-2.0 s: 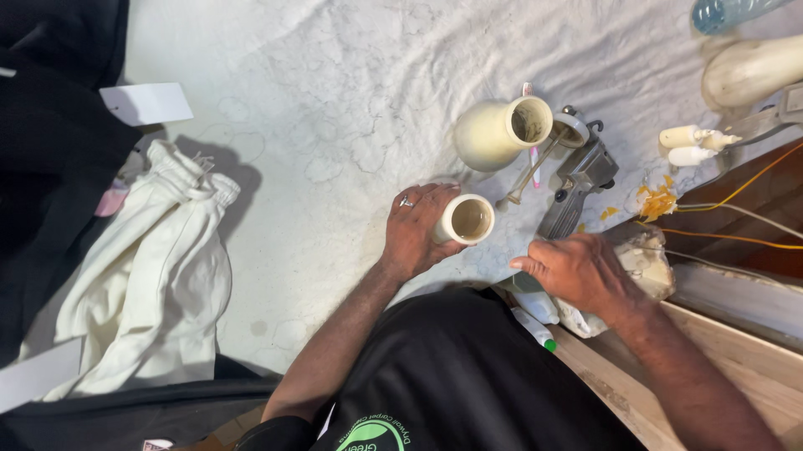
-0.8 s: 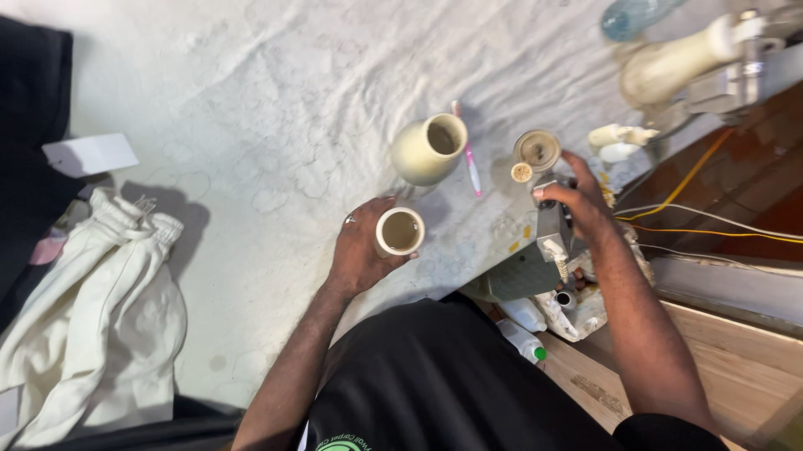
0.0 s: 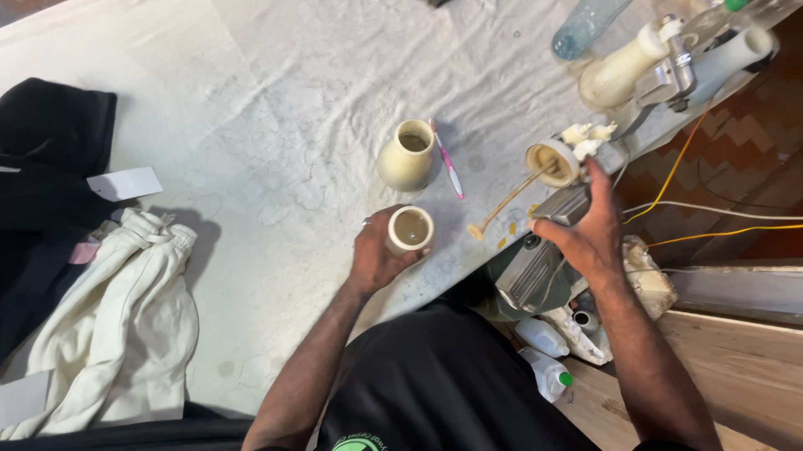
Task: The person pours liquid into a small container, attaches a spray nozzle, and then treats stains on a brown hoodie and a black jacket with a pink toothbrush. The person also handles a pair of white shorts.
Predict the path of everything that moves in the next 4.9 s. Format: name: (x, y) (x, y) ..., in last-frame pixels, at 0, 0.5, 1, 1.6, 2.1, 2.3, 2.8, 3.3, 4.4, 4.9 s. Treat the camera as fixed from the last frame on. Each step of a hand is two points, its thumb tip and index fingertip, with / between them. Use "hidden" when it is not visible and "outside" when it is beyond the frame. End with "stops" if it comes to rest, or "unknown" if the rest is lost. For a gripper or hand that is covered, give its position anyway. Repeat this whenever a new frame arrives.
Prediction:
cream plastic spray gun container: (405, 231) (426, 221) (419, 224) (420, 222) (420, 222) (420, 222) (423, 216) (421, 217) hidden hidden
metal spray gun head with white cap: (565, 210) (486, 220) (451, 217) (452, 217) (451, 214) (452, 214) (456, 207) (458, 201) (476, 197) (477, 203)
left hand: (426, 252)/(404, 210) (452, 245)/(432, 198) (429, 247)/(426, 196) (445, 241)/(436, 192) (440, 228)/(417, 186) (438, 243)/(429, 187) (443, 237)/(435, 190) (445, 226)/(424, 176) (456, 221)/(441, 181) (450, 223)/(428, 188)
right hand: (533, 224)/(589, 158) (474, 228)/(487, 204) (448, 259)/(438, 203) (445, 257)/(425, 216) (447, 254)/(424, 212) (446, 255)/(427, 213) (447, 252)/(432, 208) (454, 246)/(436, 204) (470, 230)/(458, 198) (472, 233)/(459, 203)

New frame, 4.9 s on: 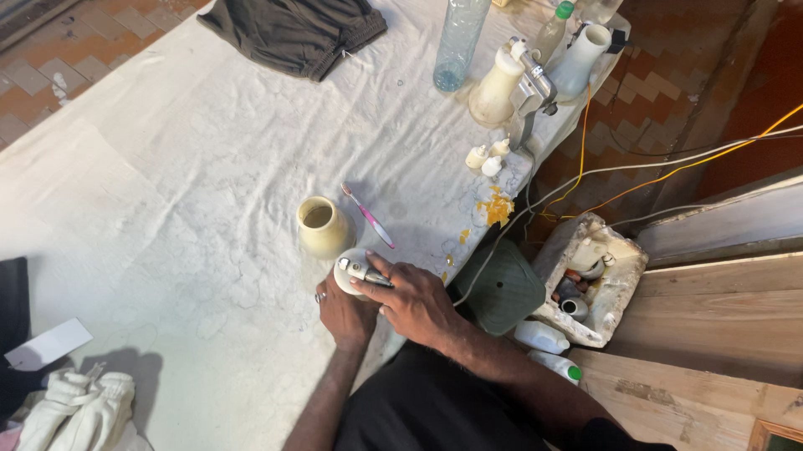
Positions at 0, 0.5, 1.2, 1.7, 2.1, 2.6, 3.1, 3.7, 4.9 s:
cream plastic spray gun container: hidden hidden (359, 280) (410, 197) (405, 197) stops
metal spray gun head with white cap: (370, 274) (377, 268) (402, 282) (447, 195) stops
left hand: (374, 285)/(341, 260) (380, 280)/(350, 257) (401, 288)/(376, 255) (436, 202)/(406, 160) (431, 201)/(402, 161) (429, 198)/(394, 165) (399, 307)/(380, 292) (337, 381)/(318, 362) outside
right hand: (383, 299)/(356, 278) (384, 293)/(359, 267) (399, 298)/(403, 284) (432, 215)/(437, 183) (432, 211)/(427, 188) (431, 211)/(427, 200) (439, 221)/(444, 212) (392, 336)/(379, 327) (301, 420)/(294, 395)

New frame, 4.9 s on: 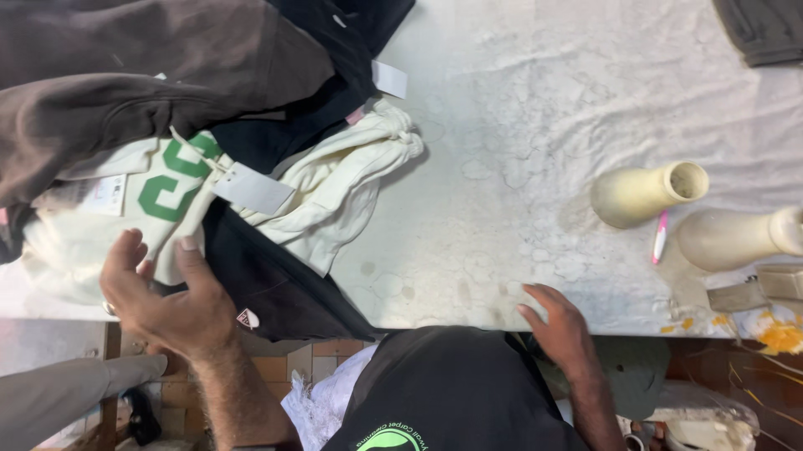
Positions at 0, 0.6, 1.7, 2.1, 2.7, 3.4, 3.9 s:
brown hoodie: (151, 75) (144, 46) (473, 244) (457, 227) (463, 243) (479, 223) (470, 227)
left hand: (180, 240)/(128, 239) (131, 143)/(40, 66) (480, 198)/(457, 156) (398, 310)/(366, 297) (414, 332)/(396, 318) (503, 173)/(501, 145) (456, 272)/(450, 236)
right hand: (520, 305)/(526, 284) (436, 330)/(429, 303) (688, 246)/(730, 216) (571, 310)/(599, 288) (593, 348)/(626, 326) (588, 325)/(581, 347) (510, 196)/(520, 179)

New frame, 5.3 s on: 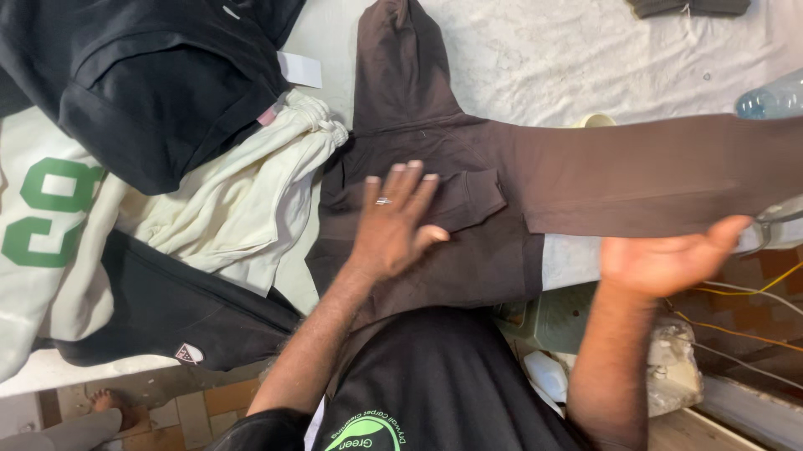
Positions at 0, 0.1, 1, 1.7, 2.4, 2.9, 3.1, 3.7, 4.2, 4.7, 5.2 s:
brown hoodie: (433, 207) (436, 206) (440, 196) (434, 226) (438, 252) (465, 285) (471, 247) (428, 224) (425, 222) (427, 221) (467, 240)
left hand: (443, 232)/(424, 175) (391, 213)/(363, 177) (412, 23)/(409, 24) (416, 253)/(406, 227) (366, 330)/(360, 344) (382, 380)/(360, 361) (316, 292)/(329, 272) (315, 278)/(304, 262) (359, 305)/(344, 277) (380, 296)/(377, 277) (357, 296)/(361, 280)
right hand: (748, 215)/(719, 167) (646, 218)/(622, 169) (455, 239)/(462, 210) (486, 264)/(490, 243) (528, 317)/(521, 317) (591, 338)/(555, 327) (613, 250)/(568, 242) (516, 236)/(538, 204) (499, 252)/(505, 221) (514, 263)/(523, 227) (565, 281)/(572, 261)

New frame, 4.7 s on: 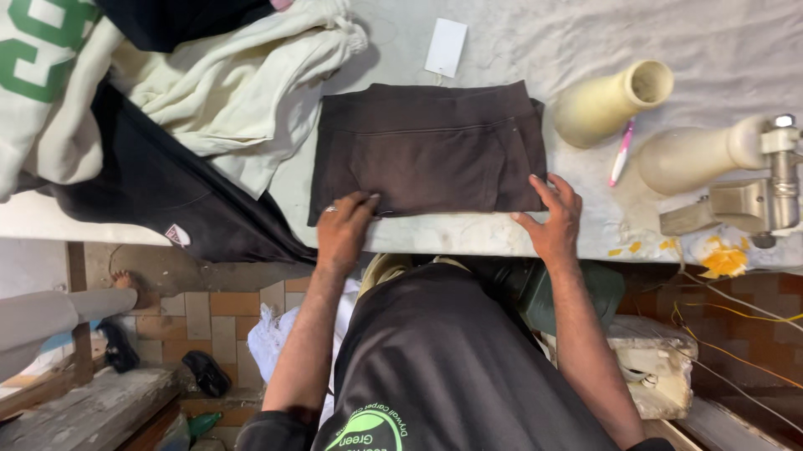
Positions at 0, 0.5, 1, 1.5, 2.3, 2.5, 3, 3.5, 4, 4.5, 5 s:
brown hoodie: (429, 150) (449, 160) (441, 183) (431, 182) (520, 190) (474, 184) (449, 180) (453, 179) (454, 180) (454, 179) (449, 176)
small white sticker: hidden hidden (439, 217) (439, 211) (558, 271) (493, 172) (450, 152) (444, 150) (441, 141) (441, 141) hidden
left hand: (365, 218)/(366, 198) (337, 207)/(343, 191) (335, 131)/(320, 117) (359, 199)/(336, 167) (524, 201)/(534, 147) (381, 165)/(337, 132) (364, 210)/(330, 214) (402, 119)/(398, 71) (423, 121)/(454, 101) (426, 114)/(451, 94) (448, 117)/(451, 93)
right hand: (513, 216)/(531, 178) (549, 224)/(563, 205) (561, 145)/(581, 126) (504, 206)/(545, 171) (663, 300)/(605, 219) (655, 255)/(627, 197) (551, 196)/(577, 180) (445, 152)/(455, 138) (443, 139)/(451, 137) (466, 171)/(473, 166) (468, 183)/(477, 183)

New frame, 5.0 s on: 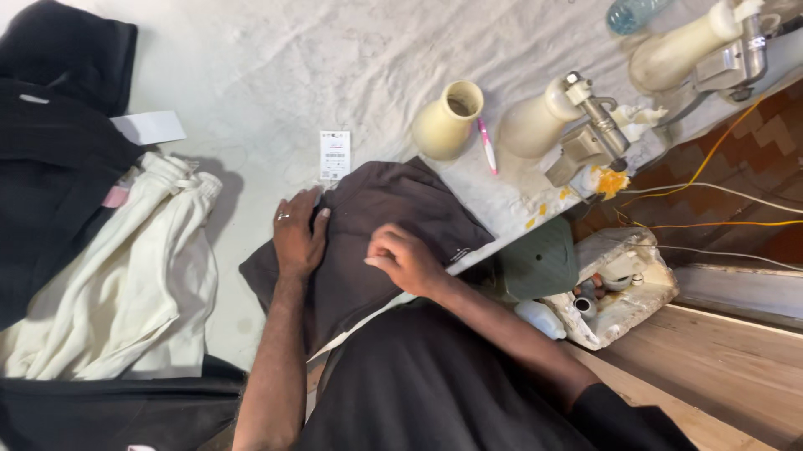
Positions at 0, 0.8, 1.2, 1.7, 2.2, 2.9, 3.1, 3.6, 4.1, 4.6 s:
pink toothbrush: (484, 138) (484, 138) (485, 115) (397, 205) (261, 236) (268, 237) (268, 237) (268, 237) (266, 239) (278, 232)
small white dropper bottle: hidden (661, 158) (670, 137) (570, 224) (349, 231) (334, 236) (340, 226) (341, 236) (377, 212) (490, 189)
left hand: (324, 210)/(315, 189) (515, 168)/(507, 144) (508, 146)/(501, 115) (410, 245)/(399, 249) (259, 269)/(268, 256) (260, 268)/(269, 255) (261, 268)/(269, 254) (260, 269)/(269, 255) (263, 276)/(270, 258) (268, 260)/(284, 254)
right hand: (371, 261)/(378, 256) (651, 144)/(674, 136) (662, 128)/(685, 126) (569, 227)/(583, 212) (340, 236)/(345, 219) (329, 239)/(332, 221) (332, 231)/(338, 213) (334, 240)/(336, 222) (371, 219)/(378, 203) (479, 187)/(498, 174)

